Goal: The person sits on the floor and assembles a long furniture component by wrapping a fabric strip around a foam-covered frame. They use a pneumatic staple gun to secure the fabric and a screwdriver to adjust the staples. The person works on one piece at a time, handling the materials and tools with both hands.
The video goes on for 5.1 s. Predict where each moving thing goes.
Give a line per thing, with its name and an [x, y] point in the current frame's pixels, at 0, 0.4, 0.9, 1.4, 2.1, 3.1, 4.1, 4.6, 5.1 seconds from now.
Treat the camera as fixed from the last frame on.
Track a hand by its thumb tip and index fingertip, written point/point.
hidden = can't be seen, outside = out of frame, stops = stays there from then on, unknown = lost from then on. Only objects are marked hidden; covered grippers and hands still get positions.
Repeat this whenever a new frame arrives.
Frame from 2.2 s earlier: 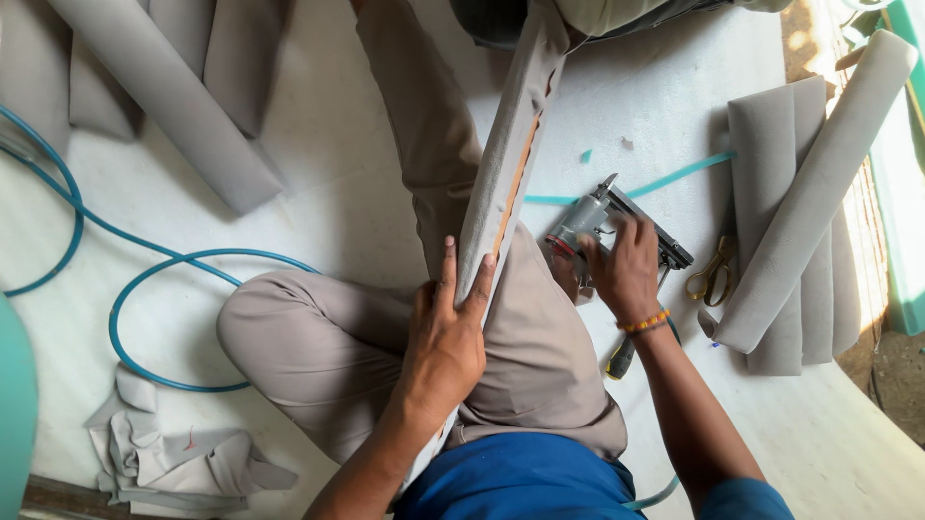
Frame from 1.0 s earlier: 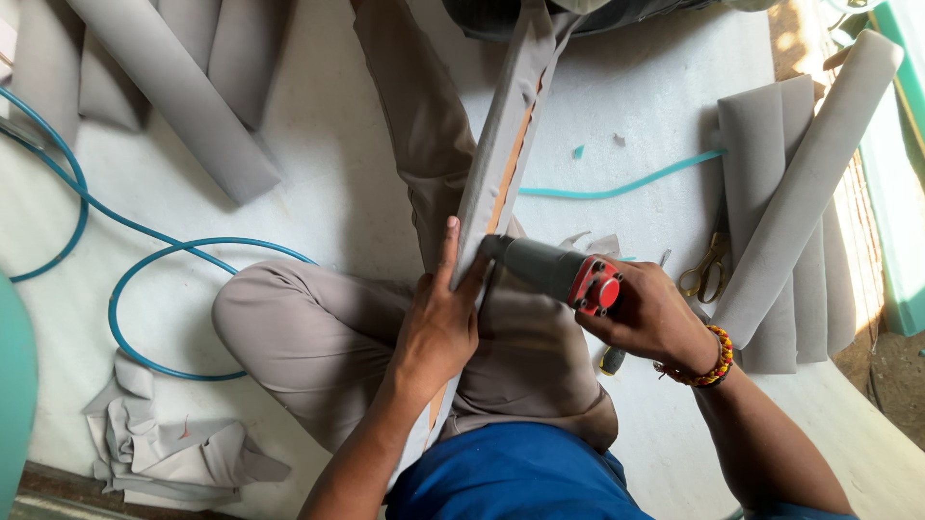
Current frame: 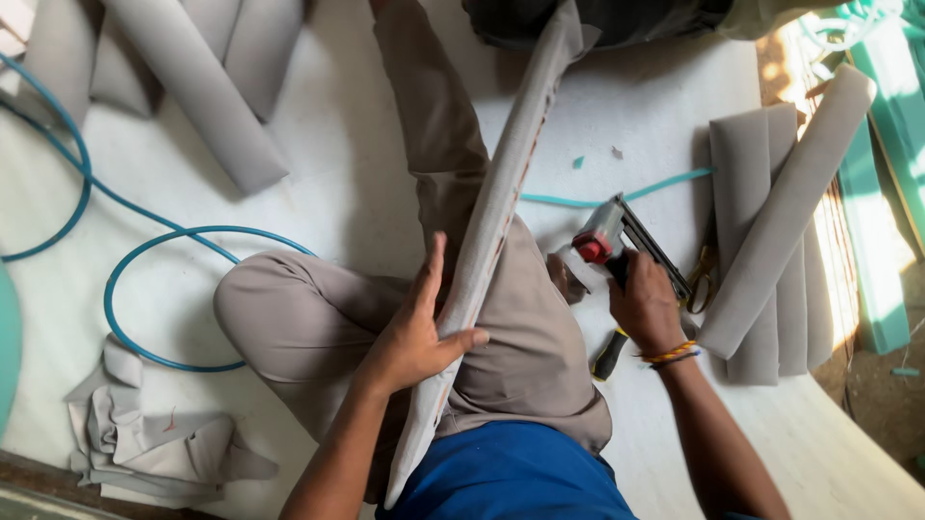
long wooden slat wrapped in grey fabric: [483, 243] [475, 242] [469, 241] [459, 197] [484, 204] [475, 233] [472, 232] [454, 228] [453, 229]
grey and red pneumatic staple gun: [619, 243] [596, 245] [593, 255] stops
screwdriver with black and yellow handle: [619, 335] [619, 335] [619, 335] [619, 335] [616, 346] [532, 402] [532, 408] [536, 405] [516, 406]
left hand: [483, 335]/[432, 239] [472, 347]/[437, 259] [457, 340]/[437, 251] [416, 319]/[418, 298] [436, 321]/[438, 294] [458, 317]/[454, 290] [461, 321]/[449, 289] [441, 311]/[436, 276] [439, 317]/[434, 280]
right hand: [611, 280]/[626, 250] [580, 289]/[595, 263] [508, 216]/[522, 176] [638, 347]/[645, 360] [598, 363]/[628, 359] [548, 439]/[543, 383] [560, 436]/[537, 391] [563, 435]/[537, 391] [539, 432]/[523, 383]

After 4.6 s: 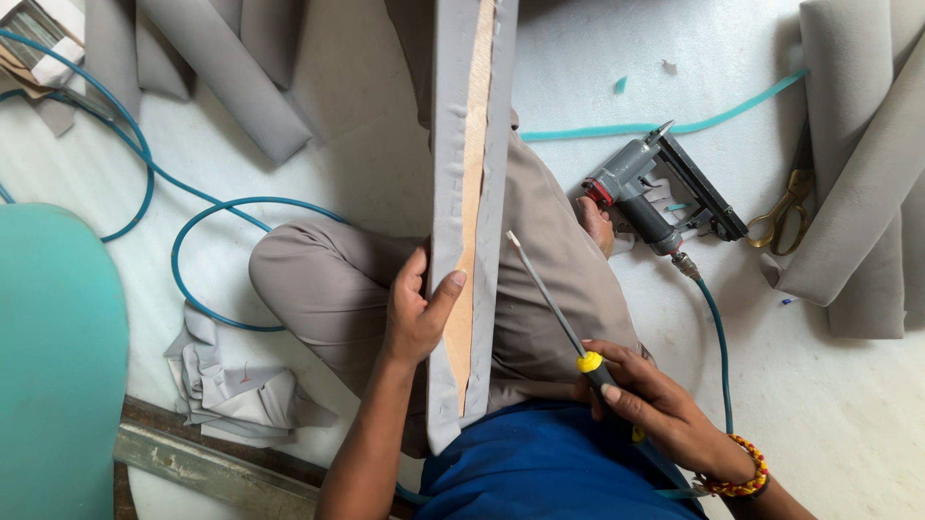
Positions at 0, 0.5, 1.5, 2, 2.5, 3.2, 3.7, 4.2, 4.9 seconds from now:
screwdriver with black and yellow handle: [590, 363] [564, 363] [574, 379] [552, 375] [563, 376] [571, 381] [556, 375] [551, 364] [559, 368]
left hand: [462, 271]/[460, 234] [463, 277]/[461, 238] [480, 266]/[459, 265] [492, 265]/[463, 266] [496, 272]/[473, 263] [504, 269]/[476, 270] stops
right hand: [608, 397]/[583, 349] [580, 393]/[565, 341] [591, 408]/[571, 361] [559, 398]/[548, 356] [571, 403]/[563, 353] [578, 412]/[567, 358] [557, 401]/[554, 355] [556, 390]/[557, 344] [563, 394]/[559, 345]

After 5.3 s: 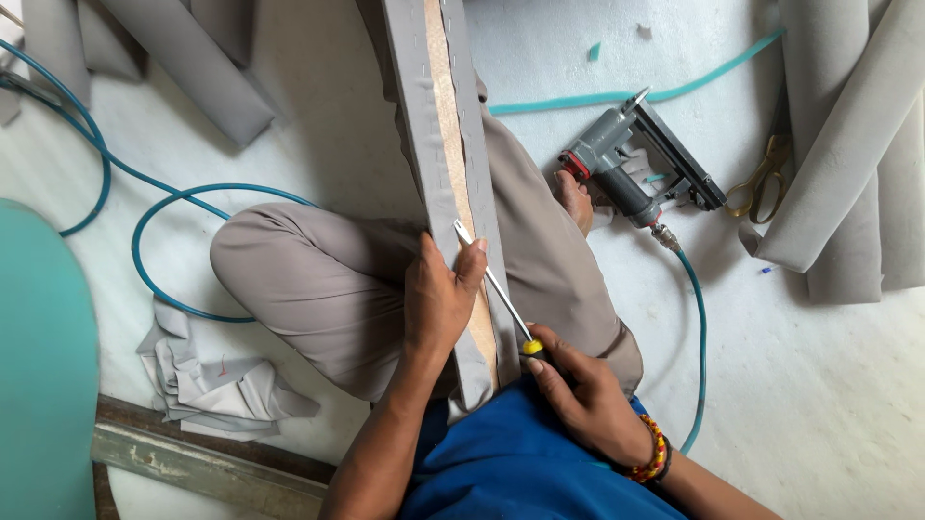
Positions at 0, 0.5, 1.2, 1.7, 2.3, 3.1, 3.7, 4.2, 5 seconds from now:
long wooden slat wrapped in grey fabric: [454, 159] [450, 148] [470, 185] [445, 173] [414, 185] [444, 154] [446, 156] [440, 153] [452, 154]
grey and red pneumatic staple gun: [636, 162] [636, 162] [636, 162] [636, 162] [636, 162] [636, 162] [636, 162] [636, 162] [643, 139]
screwdriver with black and yellow handle: [532, 347] [531, 330] [669, 216] [679, 66] [709, 38] stops
left hand: [486, 246]/[457, 253] [482, 250]/[456, 255] [486, 299]/[470, 250] [470, 332]/[427, 263] [437, 347]/[420, 261] [397, 291]/[433, 211] [448, 285]/[427, 223] [460, 284]/[439, 221] [458, 284]/[452, 219]
right hand: [533, 370]/[528, 326] [547, 345]/[523, 316] [658, 235]/[677, 204] [667, 80]/[686, 65] [478, 26]/outside [435, 8]/outside [437, 28]/outside [434, 27]/outside [618, 198]/[642, 163]

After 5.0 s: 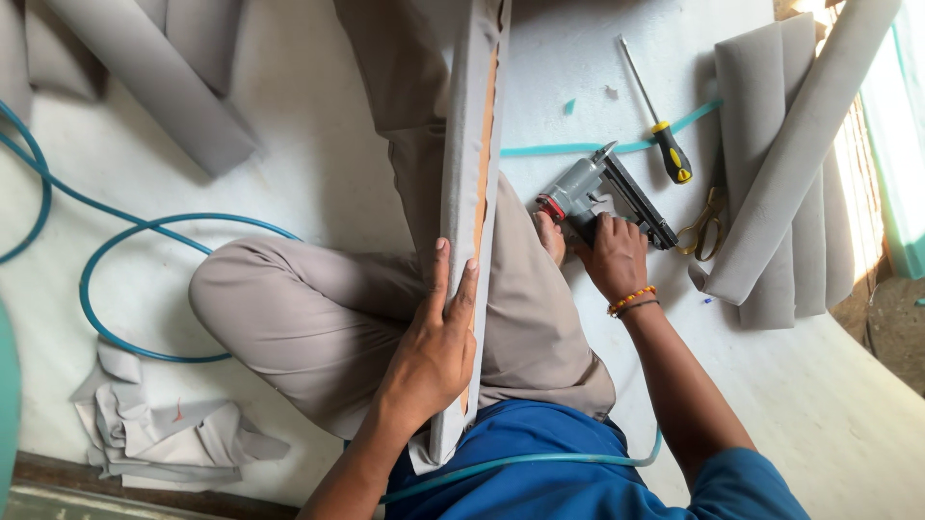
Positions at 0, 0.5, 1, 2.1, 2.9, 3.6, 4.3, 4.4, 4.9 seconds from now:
long wooden slat wrapped in grey fabric: [470, 195] [474, 198] [472, 199] [474, 191] [457, 204] [449, 182] [458, 183] stops
grey and red pneumatic staple gun: [600, 199] [642, 247] [552, 290] [613, 238] [607, 227] [607, 227] [601, 215] [600, 218] [546, 336]
left hand: [464, 323]/[469, 257] [466, 319]/[478, 254] [470, 317]/[480, 271] [474, 321]/[421, 256] [417, 316]/[434, 255] [464, 325]/[450, 268] [464, 327]/[444, 268] stops
right hand: [578, 249]/[600, 220] [643, 299]/[644, 263] [592, 322]/[574, 285] [629, 281]/[646, 240] [447, 198]/[457, 130] [443, 186]/[442, 120] [584, 255]/[606, 233] [611, 248]/[625, 237] [608, 353]/[561, 302]

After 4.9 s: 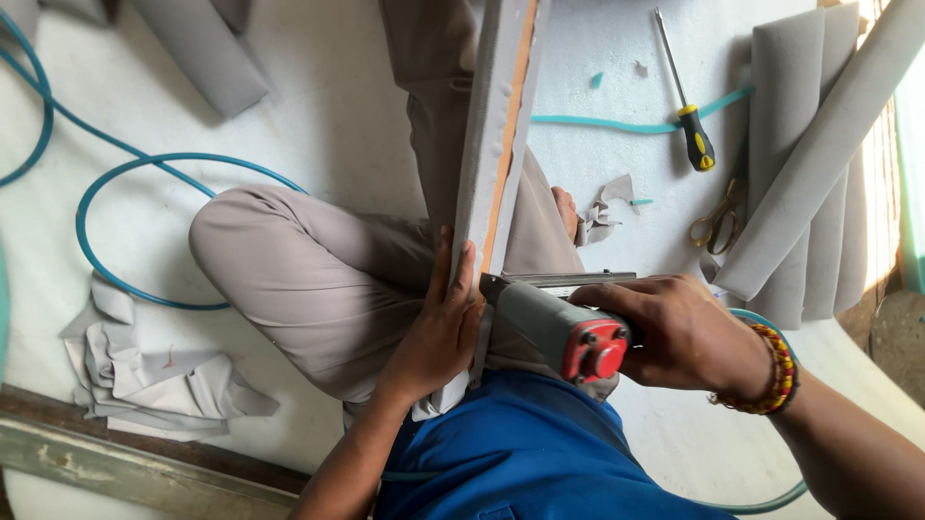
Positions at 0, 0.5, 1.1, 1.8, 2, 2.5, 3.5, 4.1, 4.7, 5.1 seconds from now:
long wooden slat wrapped in grey fabric: [491, 162] [485, 153] [477, 153] [477, 143] [461, 148] [457, 139] [466, 183] [510, 209] [505, 170] [505, 163]
grey and red pneumatic staple gun: [561, 325] [561, 333] [632, 228] [616, 224] [616, 224] [616, 224] [644, 245] [606, 407] [583, 392] [555, 387]
left hand: [479, 303]/[462, 239] [476, 301]/[459, 240] [485, 321]/[426, 248] [486, 355]/[433, 266] [482, 352]/[431, 269] [475, 333]/[452, 277] [459, 309]/[442, 257] [499, 369]/[474, 310] [515, 348]/[480, 288] [517, 343]/[481, 274]
right hand: [622, 350]/[579, 293] [611, 357]/[575, 299] [656, 281]/[671, 243] [513, 181]/[547, 105] [453, 139]/[480, 60] [458, 141]/[479, 64] [648, 280]/[664, 245] [647, 425]/[630, 383] [626, 402]/[607, 367] [608, 398]/[592, 363]

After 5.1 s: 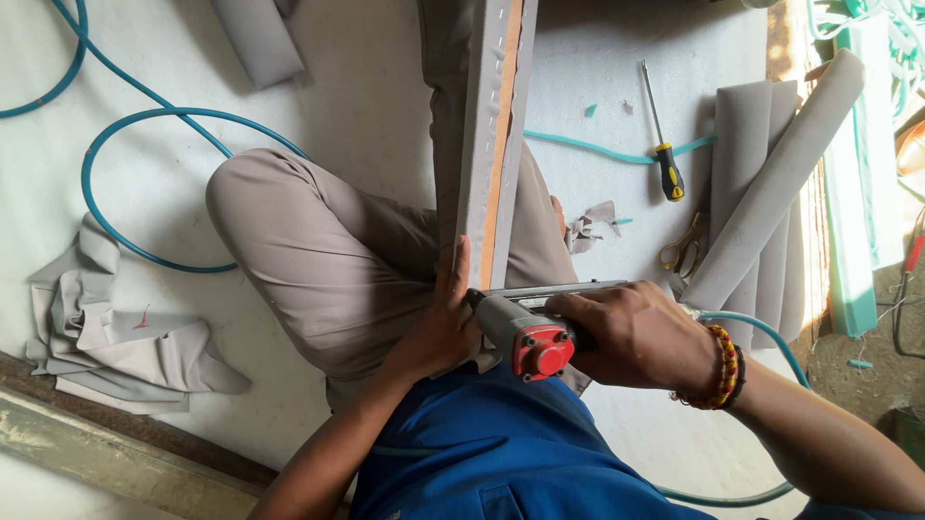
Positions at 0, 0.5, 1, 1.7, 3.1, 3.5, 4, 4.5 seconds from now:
long wooden slat wrapped in grey fabric: [494, 137] [472, 128] [462, 117] [448, 113] [430, 151] [464, 139] [426, 116] [351, 108]
grey and red pneumatic staple gun: [520, 332] [614, 212] [587, 240] [583, 250] [596, 267] stops
screwdriver with black and yellow handle: [663, 149] [663, 149] [663, 149] [663, 149] [663, 149] [672, 166] [494, 308] [374, 313]
left hand: [481, 313]/[457, 239] [486, 345]/[453, 258] [453, 323]/[412, 259] [470, 332]/[416, 265] [396, 351]/[374, 267] [345, 336]/[342, 260] [310, 292]/[293, 257] [222, 306]/[198, 268]
right hand: [569, 347]/[556, 312] [619, 259]/[638, 225] [575, 269]/[590, 251] [579, 283]/[588, 266] [625, 191]/[641, 181] [661, 189]/[680, 178] [513, 332]/[495, 282] [390, 328]/[358, 291]

